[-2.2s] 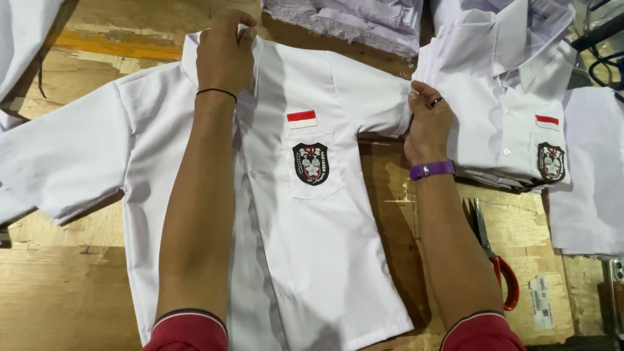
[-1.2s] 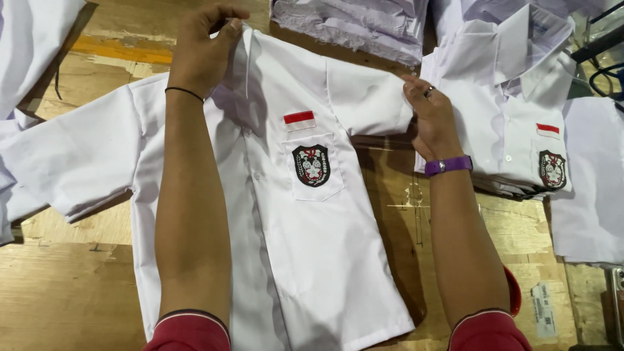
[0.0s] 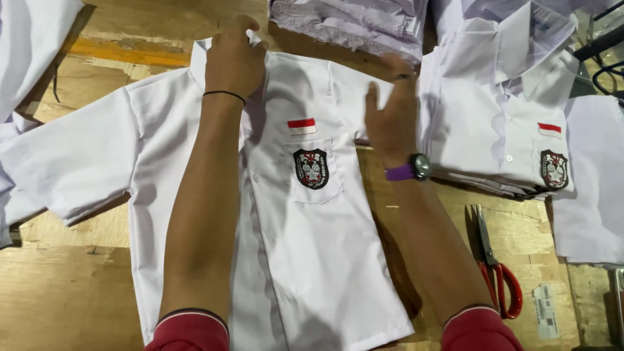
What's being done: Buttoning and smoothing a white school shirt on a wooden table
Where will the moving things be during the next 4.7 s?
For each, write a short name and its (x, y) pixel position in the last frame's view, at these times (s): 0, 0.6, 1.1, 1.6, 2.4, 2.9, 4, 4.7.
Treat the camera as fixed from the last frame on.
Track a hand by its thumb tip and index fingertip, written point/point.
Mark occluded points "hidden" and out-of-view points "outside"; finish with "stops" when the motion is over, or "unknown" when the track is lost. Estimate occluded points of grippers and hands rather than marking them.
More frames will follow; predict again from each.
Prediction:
white short-sleeved school shirt with flag patch and badge: (260, 198) (259, 198) (259, 198) (263, 202) (268, 200) (266, 198) (256, 190) (226, 205)
left hand: (257, 46)/(257, 30) (256, 48)/(256, 37) (249, 26)/(239, 4) (205, 43)/(192, 25) (71, 123)/(51, 102) (45, 111)/(26, 147) (12, 128)/(17, 137) (55, 230)/(39, 201)
right hand: (369, 85)/(377, 59) (346, 94)/(358, 70) (362, 103)/(364, 75) (332, 140)/(336, 111) (185, 72)/(194, 44) (221, 50)/(214, 42) (101, 27)/(110, 31) (91, 193)/(75, 175)

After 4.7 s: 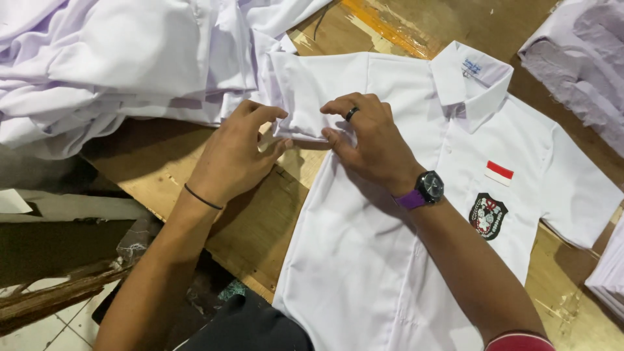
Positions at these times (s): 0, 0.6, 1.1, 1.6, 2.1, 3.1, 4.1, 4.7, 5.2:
white short-sleeved school shirt with flag patch and badge: (429, 209) (431, 208) (434, 209) (434, 208) (434, 207) (431, 205) (427, 207) (418, 198) (428, 204)
left hand: (285, 145)/(285, 116) (296, 139)/(298, 123) (300, 134)/(287, 142) (287, 127)/(294, 136) (296, 134)/(291, 150) (276, 125)/(274, 143) (286, 129)/(277, 139) (282, 135)/(275, 124) (290, 152)/(286, 145)
right hand: (324, 132)/(323, 110) (314, 132)/(312, 131) (314, 134)/(316, 135) (334, 129)/(339, 137) (342, 121)/(334, 102) (337, 116)/(335, 94) (318, 72)/(313, 58) (272, 92)/(267, 61) (273, 94)/(265, 58)

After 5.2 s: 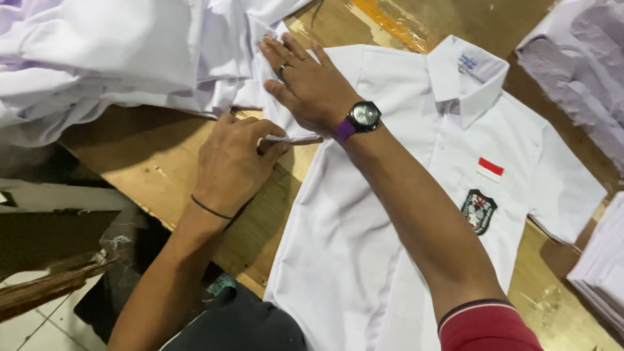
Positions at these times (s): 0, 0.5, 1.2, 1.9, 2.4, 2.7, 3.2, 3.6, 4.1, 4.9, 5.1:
white short-sleeved school shirt with flag patch and badge: (423, 201) (423, 210) (426, 204) (431, 206) (433, 183) (438, 183) (437, 181) (437, 183) (441, 179) stops
left hand: (285, 145)/(280, 138) (339, 189)/(342, 166) (375, 293)/(398, 243) (363, 205)/(383, 164) (374, 165)/(377, 119) (403, 232)/(409, 216) (418, 227)/(422, 210) (424, 217)/(423, 208) (427, 211)/(430, 206) (434, 209)/(429, 205) (434, 215)/(431, 207)
right hand: (267, 84)/(260, 45) (454, 92)/(468, 67) (451, 71)/(454, 83) (465, 185)/(473, 152) (471, 163)/(478, 137) (416, 229)/(435, 230) (443, 218)/(441, 224) (443, 213)/(442, 212) (439, 214)/(440, 209) (444, 219)/(439, 213) (437, 222)/(437, 212)

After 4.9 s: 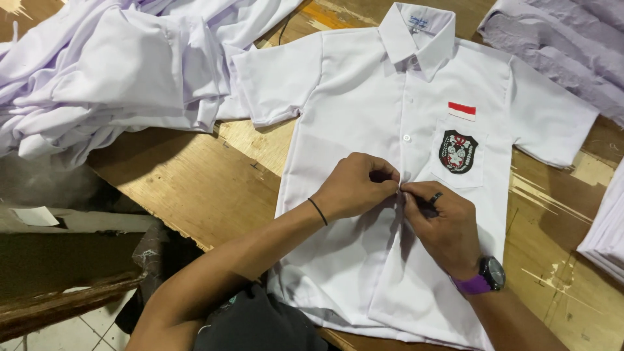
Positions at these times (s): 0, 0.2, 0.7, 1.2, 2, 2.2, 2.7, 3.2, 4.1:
left hand: (397, 183)/(397, 183) (397, 189)/(398, 184) (391, 188)/(395, 186) (393, 191)/(397, 191) (390, 191)/(394, 192) (392, 189)/(394, 192) (388, 190)/(391, 198) (392, 190)/(392, 198) (392, 199)/(391, 197)
right hand: (408, 192)/(402, 187) (403, 196)/(402, 187) (395, 201)/(402, 189) (395, 201)/(405, 191) (397, 203)/(398, 193) (398, 204)/(400, 195) (399, 202)/(402, 196) (401, 197)/(404, 193) (401, 197)/(401, 195)

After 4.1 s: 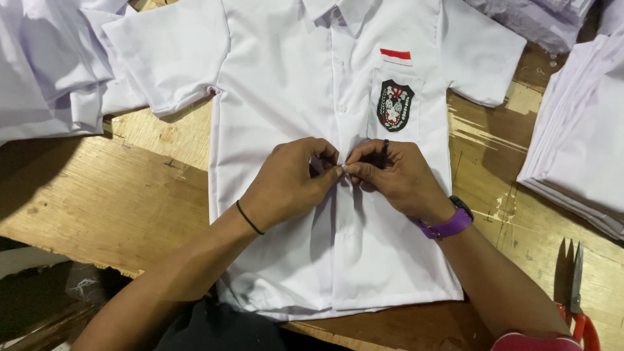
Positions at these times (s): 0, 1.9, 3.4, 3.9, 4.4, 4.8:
left hand: (335, 170)/(334, 167) (351, 270)/(355, 262) (342, 296)/(332, 287) (328, 297)/(326, 301) (346, 275)/(376, 215) (332, 298)/(369, 253)

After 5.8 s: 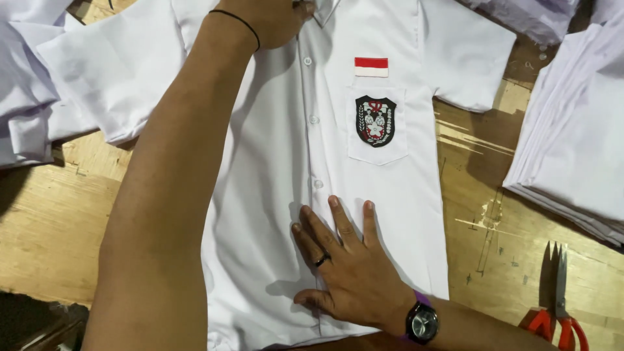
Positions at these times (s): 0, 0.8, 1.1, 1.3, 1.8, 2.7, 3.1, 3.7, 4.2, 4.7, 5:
left hand: (308, 6)/(302, 19) (279, 169)/(318, 133) (293, 277)/(289, 275) (291, 277)/(292, 266) (317, 260)/(315, 248) (320, 253)/(325, 254) (324, 254)/(329, 252) (324, 255)/(323, 256) (321, 255)/(324, 254) (324, 253)/(319, 247) (328, 258)/(323, 257)
right hand: (292, 303)/(294, 226) (300, 297)/(292, 239) (325, 285)/(338, 264) (306, 270)/(333, 254) (347, 254)/(348, 254) (344, 259)/(341, 256) (337, 260)/(336, 250) (338, 259)/(336, 247) (328, 264)/(333, 248) (332, 262)/(331, 249) (336, 262)/(335, 253)

